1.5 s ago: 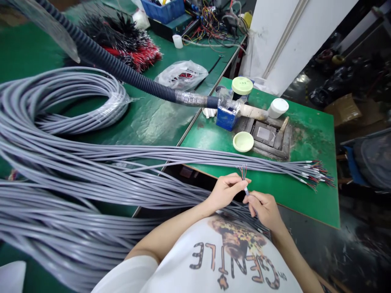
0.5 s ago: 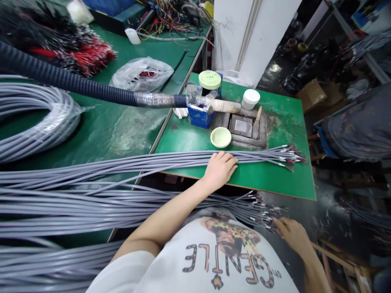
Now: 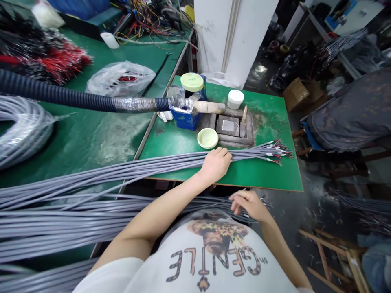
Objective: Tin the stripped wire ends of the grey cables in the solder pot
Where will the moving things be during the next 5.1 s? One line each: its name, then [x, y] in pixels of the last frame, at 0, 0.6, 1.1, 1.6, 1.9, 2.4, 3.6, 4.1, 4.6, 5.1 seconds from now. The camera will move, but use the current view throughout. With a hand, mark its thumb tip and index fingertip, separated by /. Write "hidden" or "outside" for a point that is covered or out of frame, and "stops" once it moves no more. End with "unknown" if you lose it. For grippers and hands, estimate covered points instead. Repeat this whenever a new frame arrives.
grey cable with stripped wire ends: hidden [254, 179] [229, 185] [225, 184] [226, 181] [228, 180] [224, 179] [222, 178] [225, 175] [218, 177]
left hand: [231, 160]/[230, 160] [237, 189]/[238, 182] [226, 177]/[223, 181] [216, 166]/[217, 168] [222, 169]/[219, 173] [218, 164]/[219, 164] [212, 162]/[213, 161] [215, 163]/[215, 162] [212, 163]/[214, 164] [209, 163]/[210, 163]
right hand: [235, 197]/[231, 200] [257, 186]/[250, 185] [228, 185]/[225, 190] [227, 184]/[224, 191] [225, 182]/[224, 185] [228, 176]/[228, 187] [225, 176]/[222, 185] [225, 176]/[222, 185] [225, 173]/[223, 181] [218, 179]/[218, 185]

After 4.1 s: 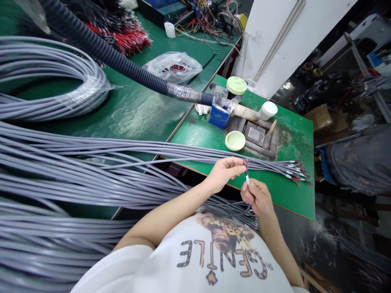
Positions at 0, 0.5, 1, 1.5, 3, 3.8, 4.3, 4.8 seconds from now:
grey cable with stripped wire ends: [248, 184] [250, 182] [243, 182] [243, 183] [246, 191] [260, 184] [258, 179] [269, 174]
left hand: [247, 168]/[244, 167] [242, 167]/[242, 168] [241, 166]/[240, 166] [242, 168]/[239, 168] [243, 171]/[239, 174] [196, 172]/[203, 178] unknown
right hand: [250, 183]/[244, 191] [250, 180]/[245, 187] [241, 183]/[239, 189] [240, 183]/[238, 188] [246, 174]/[244, 179] [247, 146]/[250, 155] [236, 139]/[236, 141] [255, 132]/[257, 136]

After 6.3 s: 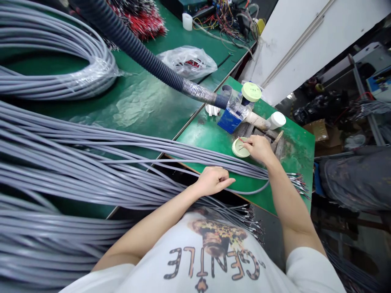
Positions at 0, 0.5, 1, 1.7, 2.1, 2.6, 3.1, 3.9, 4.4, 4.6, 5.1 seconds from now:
grey cable with stripped wire ends: [265, 186] [275, 182] [269, 179] [262, 196] [256, 199] [251, 204] [245, 215] [242, 211] [241, 210] [240, 205] [244, 199]
left hand: [234, 181]/[224, 185] [233, 180]/[223, 185] [233, 180]/[223, 185] [245, 173]/[245, 163] [245, 165]/[246, 166] [250, 178]/[252, 175] [249, 197]/[248, 200] [246, 195]/[246, 196] [241, 187]/[241, 186] [236, 180]/[238, 181] [239, 180]/[238, 178]
right hand: [244, 144]/[244, 147] [267, 140]/[268, 144] [266, 142]/[267, 144] [254, 161]/[255, 172] [252, 175]/[246, 169] [252, 183]/[251, 167] [251, 176]/[250, 177] [266, 162]/[266, 167] [243, 172]/[242, 175] [242, 171]/[241, 175] [251, 177]/[248, 175]

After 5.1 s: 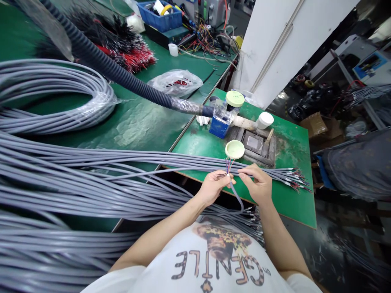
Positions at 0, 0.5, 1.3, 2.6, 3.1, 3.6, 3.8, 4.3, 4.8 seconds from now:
grey cable with stripped wire ends: [238, 196] [239, 193] [278, 182] hidden [275, 150] [274, 149] [290, 175] [248, 199] [247, 198]
left hand: [231, 179]/[231, 178] [234, 181]/[232, 182] [220, 192]/[230, 185] [213, 215]/[227, 208] [215, 210]/[227, 201] [215, 206]/[226, 198] [223, 186]/[230, 181] [243, 188]/[244, 188] [244, 189]/[243, 193]
right hand: [241, 174]/[238, 173] [236, 168]/[236, 173] [256, 158]/[252, 151] unknown

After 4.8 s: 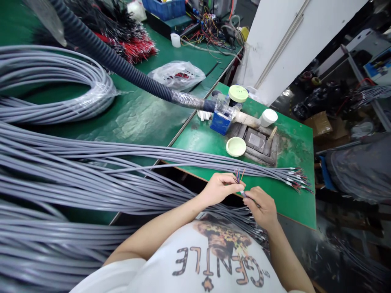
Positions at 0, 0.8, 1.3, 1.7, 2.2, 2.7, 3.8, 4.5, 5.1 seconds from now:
grey cable with stripped wire ends: [247, 197] [271, 237] hidden hidden hidden hidden hidden hidden hidden
grey cable with stripped wire ends: hidden hidden [256, 179] [266, 193] [272, 202] [255, 201] [252, 212] [249, 193] [248, 192]
left hand: [244, 188]/[243, 191] [250, 193]/[251, 189] [247, 182]/[246, 179] [259, 195]/[264, 194] [258, 198]/[260, 192] [256, 188]/[251, 190] [252, 178]/[247, 176] [246, 179]/[245, 178] [247, 178]/[243, 179]
right hand: [245, 200]/[242, 198] [274, 235]/[275, 247] [245, 210]/[237, 205] [288, 192]/[280, 187] [271, 208]/[263, 202] [253, 198]/[248, 195] [249, 194]/[244, 194] [246, 191]/[241, 191] [244, 191]/[240, 192]

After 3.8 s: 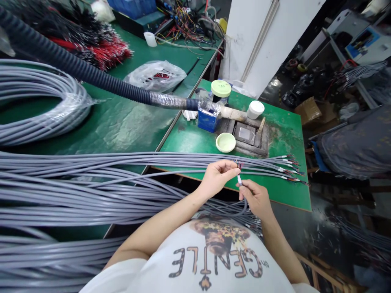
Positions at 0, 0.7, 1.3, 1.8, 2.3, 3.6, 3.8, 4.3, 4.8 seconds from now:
grey cable with stripped wire ends: [245, 203] [241, 186] [240, 185] [247, 206] [247, 193] [247, 175] [260, 169] [260, 163] [261, 167]
left hand: [241, 171]/[237, 170] [236, 173]/[236, 172] [237, 171]/[234, 173] [243, 189]/[247, 188] [241, 173]/[235, 176] [221, 164]/[222, 165] stops
right hand: [242, 187]/[237, 187] [239, 184]/[234, 184] [237, 184]/[234, 186] [246, 182]/[237, 181] [243, 173]/[242, 174] [230, 139]/[231, 142] [246, 131]/[248, 135] [255, 132]/[256, 135] [249, 131]/[252, 135]

